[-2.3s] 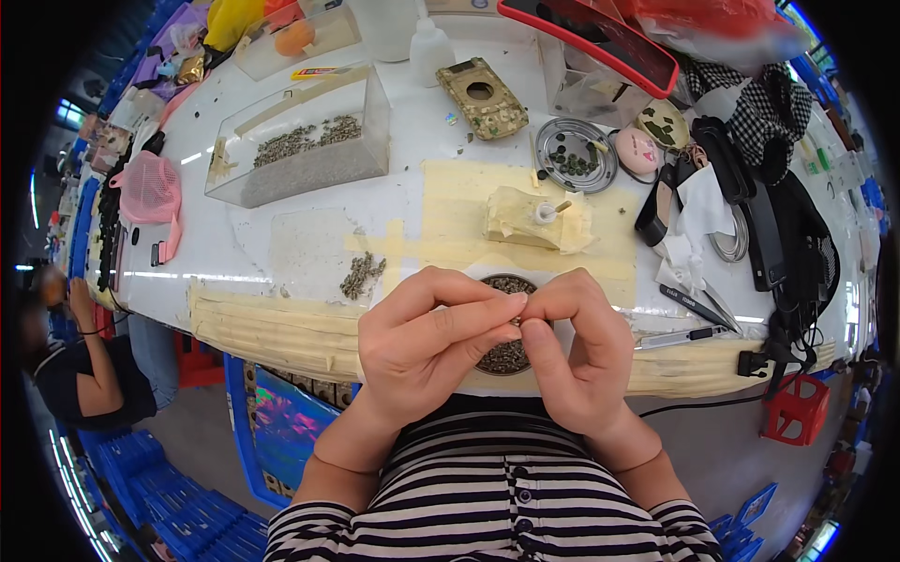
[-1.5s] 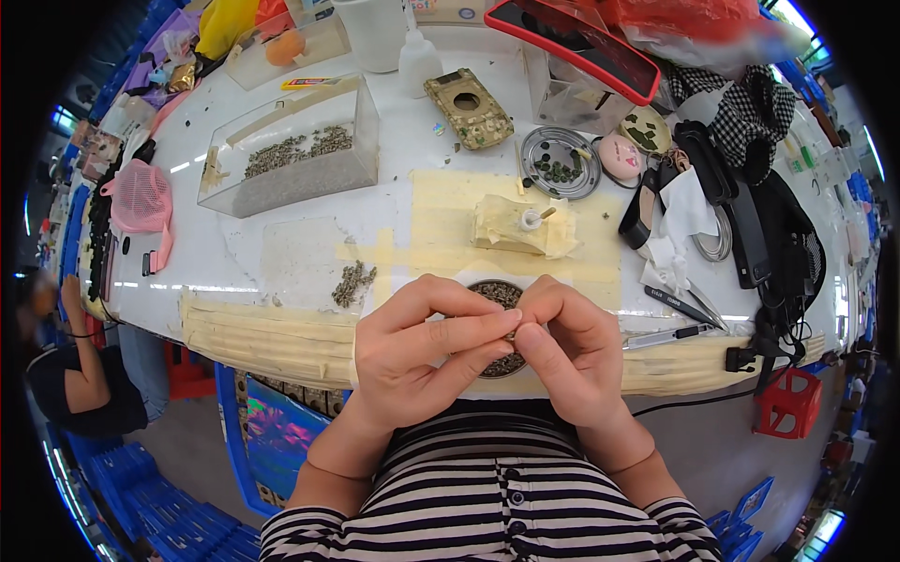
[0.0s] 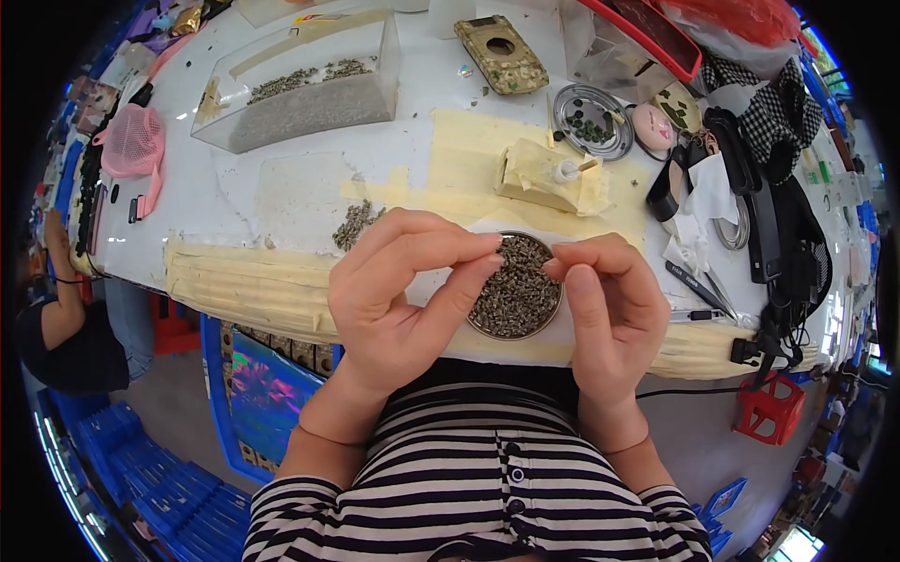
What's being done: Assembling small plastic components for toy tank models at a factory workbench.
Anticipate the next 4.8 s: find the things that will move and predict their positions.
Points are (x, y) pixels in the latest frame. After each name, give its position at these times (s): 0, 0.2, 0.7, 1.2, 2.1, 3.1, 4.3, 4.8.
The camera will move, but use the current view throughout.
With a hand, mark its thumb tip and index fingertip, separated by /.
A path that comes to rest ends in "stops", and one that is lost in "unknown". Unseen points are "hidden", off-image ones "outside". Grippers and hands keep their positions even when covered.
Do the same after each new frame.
tiny camouflage plastic tank part: hidden hidden hidden hidden (555, 278) (544, 291) (525, 277) (513, 269)
left hand: (483, 261)/(486, 240) (390, 237)/(385, 216) (438, 270)/(438, 249) (425, 280)/(427, 263) (535, 298)/(538, 268) (524, 300)/(533, 276) (509, 284)/(512, 264) (498, 273)/(505, 250)
right hand: (562, 269)/(558, 252) (593, 283)/(594, 269) (535, 316)/(541, 307) (515, 321)/(521, 306) (569, 273)/(566, 265) (552, 288)/(551, 297) (536, 296)/(536, 267) (533, 289)/(536, 256)

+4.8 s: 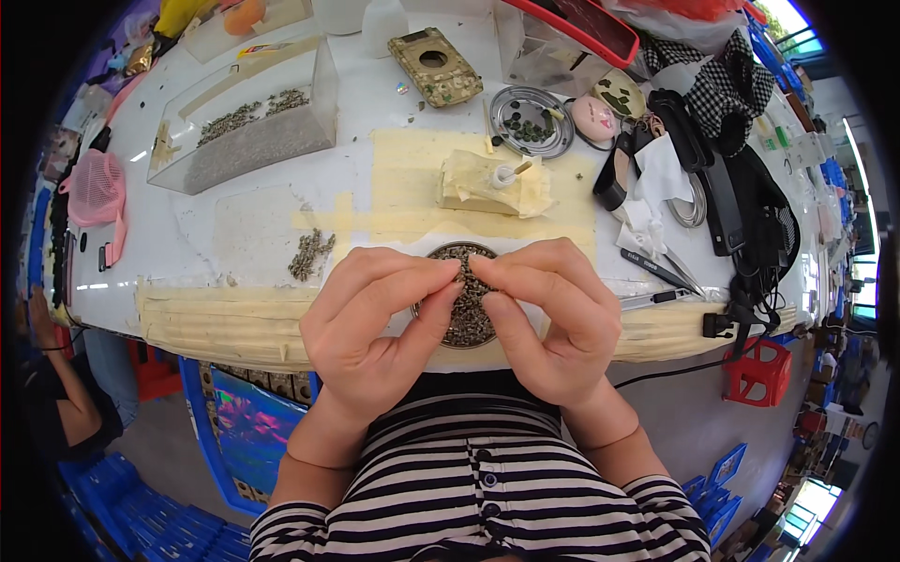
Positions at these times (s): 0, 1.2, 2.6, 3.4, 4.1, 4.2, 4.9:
tiny camouflage plastic tank part: (461, 278) (456, 265) (441, 269) (452, 271) (455, 273) (454, 274) (456, 283)
glue needle with yellowish handle: (519, 170) (516, 241) hidden (520, 165) stops
right hand: (484, 295)/(480, 263) (556, 228)/(518, 217) (535, 174)/(545, 153) (477, 271)/(478, 252) (466, 298)/(467, 277) (463, 294)/(464, 266) (454, 304)/(460, 267)

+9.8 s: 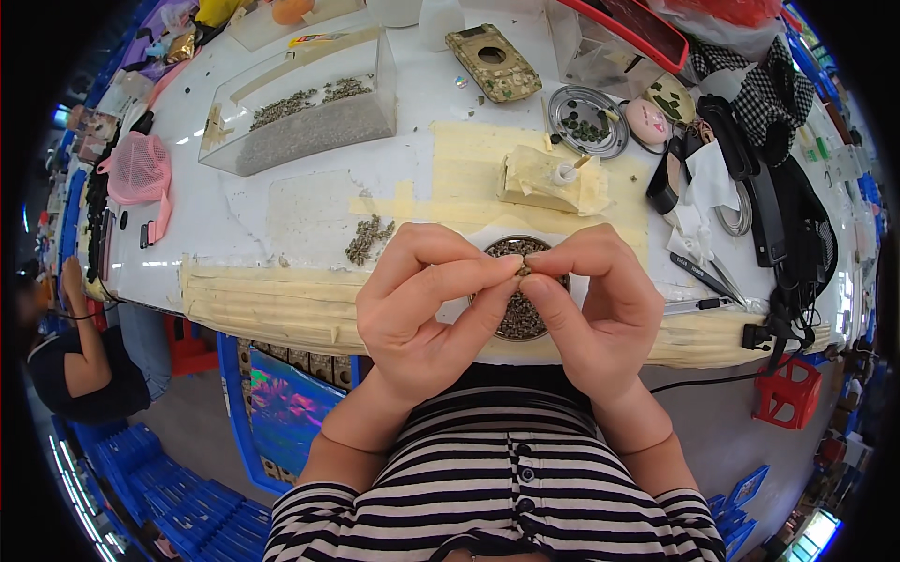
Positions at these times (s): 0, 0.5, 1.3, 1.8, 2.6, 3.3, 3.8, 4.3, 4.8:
tiny camouflage plastic tank part: (523, 270) (523, 273) (521, 269) (525, 270) (525, 273) (525, 272) (514, 274) (500, 267) (497, 267)
glue needle with yellowish handle: (578, 164) (578, 164) (578, 164) (578, 164) (578, 164) (578, 164) (578, 164) (578, 164) (601, 179)
left hand: (507, 278)/(512, 258) (506, 279)/(511, 260) (505, 277)/(510, 257) (507, 278)/(513, 258) (508, 283)/(517, 260) (508, 282)/(516, 260) (503, 286)/(506, 262) (492, 281)/(492, 256) (489, 283)/(488, 256)
right hand: (520, 285)/(534, 262) (520, 287)/(535, 267) (522, 286)/(535, 263) (526, 291)/(538, 268) (526, 294)/(539, 269) (538, 286)/(548, 262) (527, 292)/(525, 263) (616, 191)/(623, 165) (607, 188)/(622, 183)

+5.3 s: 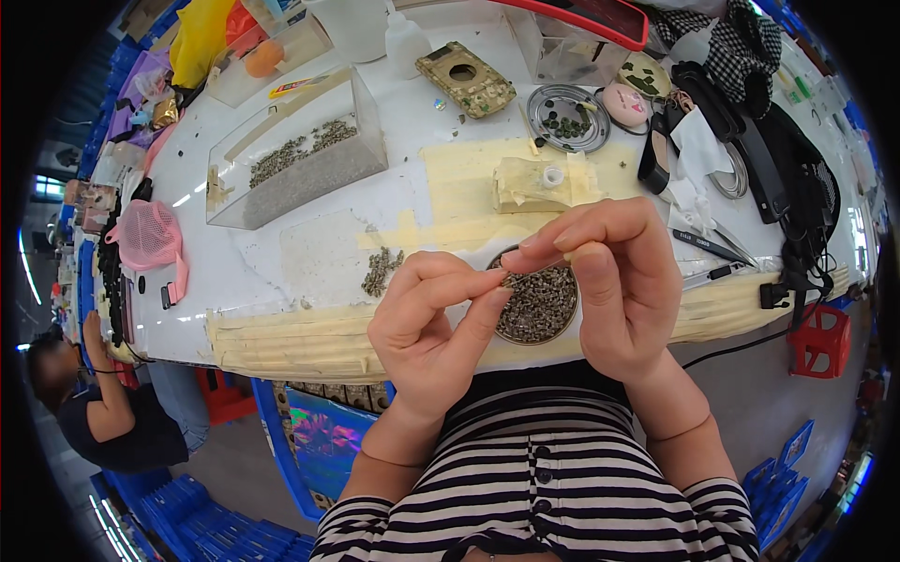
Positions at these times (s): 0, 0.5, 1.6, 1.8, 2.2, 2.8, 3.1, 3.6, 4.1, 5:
tiny camouflage plastic tank part: (506, 281) (506, 280) (508, 285) (509, 285) (509, 278) (508, 280) (523, 291) (550, 308) (527, 286) (527, 293)
glue needle with yellowish handle: (560, 260) (557, 262) (563, 164) stops
left hand: (502, 297)/(495, 273) (503, 295)/(496, 272) (503, 296)/(494, 276) (502, 293)/(496, 275) (504, 292)/(498, 274) (507, 294)/(501, 271) (519, 307)/(527, 282) (528, 319)/(543, 296) (518, 300)/(516, 280) (516, 303)/(513, 282)
right hand: (576, 250)/(558, 235) (570, 256)/(554, 240) (525, 280)/(534, 264) (518, 293)/(526, 279) (526, 298)/(516, 274) (524, 315)/(509, 281) (531, 307)/(526, 284) (539, 318)/(546, 302) (539, 302)/(541, 278) (529, 299)/(532, 288)

